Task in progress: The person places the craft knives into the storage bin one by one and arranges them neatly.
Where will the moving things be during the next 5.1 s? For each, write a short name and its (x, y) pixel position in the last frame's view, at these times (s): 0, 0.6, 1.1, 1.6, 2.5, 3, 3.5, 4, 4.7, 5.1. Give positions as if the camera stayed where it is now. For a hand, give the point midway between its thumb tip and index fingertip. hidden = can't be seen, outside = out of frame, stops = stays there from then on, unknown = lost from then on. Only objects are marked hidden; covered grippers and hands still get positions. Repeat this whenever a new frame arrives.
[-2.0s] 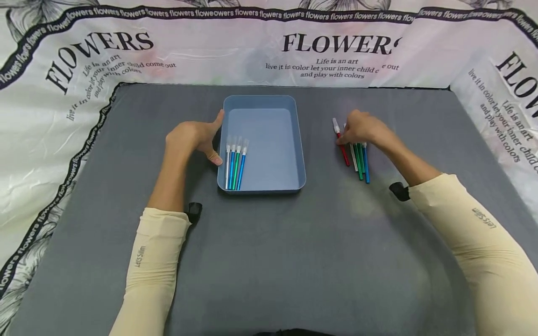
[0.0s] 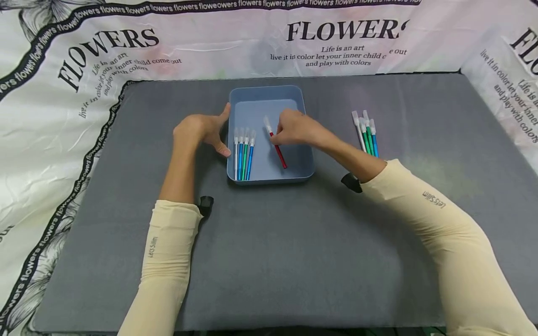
red craft knife: (276, 144) (262, 156) (254, 158) stops
silver craft knife: (359, 132) (359, 132) (359, 132) (359, 132) (359, 132) (359, 132) (355, 134) (355, 134) (342, 126) (324, 126)
right hand: (283, 144) (269, 151) (263, 159) (302, 134) (365, 122) (365, 132) (362, 134) (361, 134) (345, 127) (327, 128)

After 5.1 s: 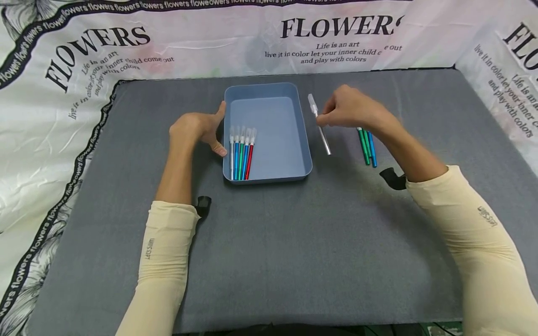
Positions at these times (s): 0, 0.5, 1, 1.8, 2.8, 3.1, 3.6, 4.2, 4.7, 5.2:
silver craft knife: (319, 124) (290, 132) (271, 153) (258, 154) stops
right hand: (323, 126) (297, 134) (278, 147) (265, 154) (273, 146) (292, 132) (333, 120) (361, 129) (367, 136) (366, 141)

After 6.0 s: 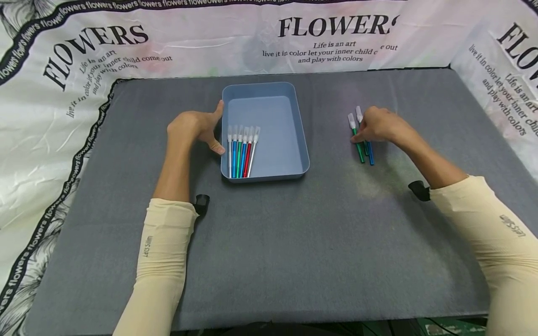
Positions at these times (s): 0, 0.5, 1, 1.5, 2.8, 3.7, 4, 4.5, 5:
green craft knife: (356, 138) (353, 136) (339, 129) (304, 134) (263, 152) stops
right hand: (360, 143) (357, 139) (342, 134) (316, 135) (271, 151) (275, 146) (298, 126) (342, 112) (364, 123)

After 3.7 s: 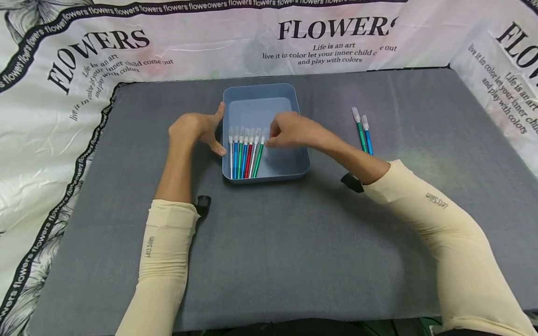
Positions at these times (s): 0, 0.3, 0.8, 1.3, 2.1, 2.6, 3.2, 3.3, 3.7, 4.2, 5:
green craft knife: (360, 131) (360, 131) (360, 131) (360, 131) (361, 132) (362, 127) (347, 124) (336, 127) (311, 136) (283, 147) (270, 153)
right hand: (275, 147) (298, 128) (342, 113) (364, 123) (364, 133) (366, 128) (351, 129) (341, 132) (320, 139) (290, 143) (278, 151)

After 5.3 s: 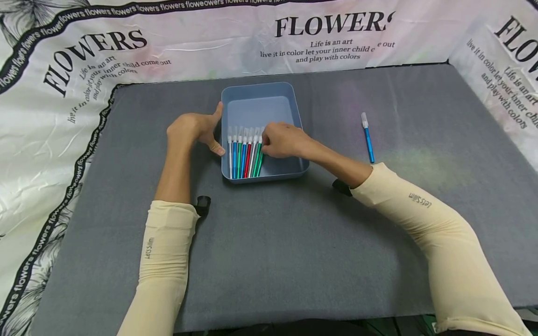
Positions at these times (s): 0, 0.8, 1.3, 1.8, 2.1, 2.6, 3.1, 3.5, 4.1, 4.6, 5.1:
blue craft knife: (367, 138) (367, 138) (367, 138) (367, 138) (367, 138) (368, 138) (367, 137) (363, 133) (328, 132) (291, 145) (275, 152)
right hand: (272, 153) (274, 142) (297, 127) (328, 119) (352, 122) (370, 136) (370, 138) (369, 132) (336, 133) (299, 136) (277, 144)

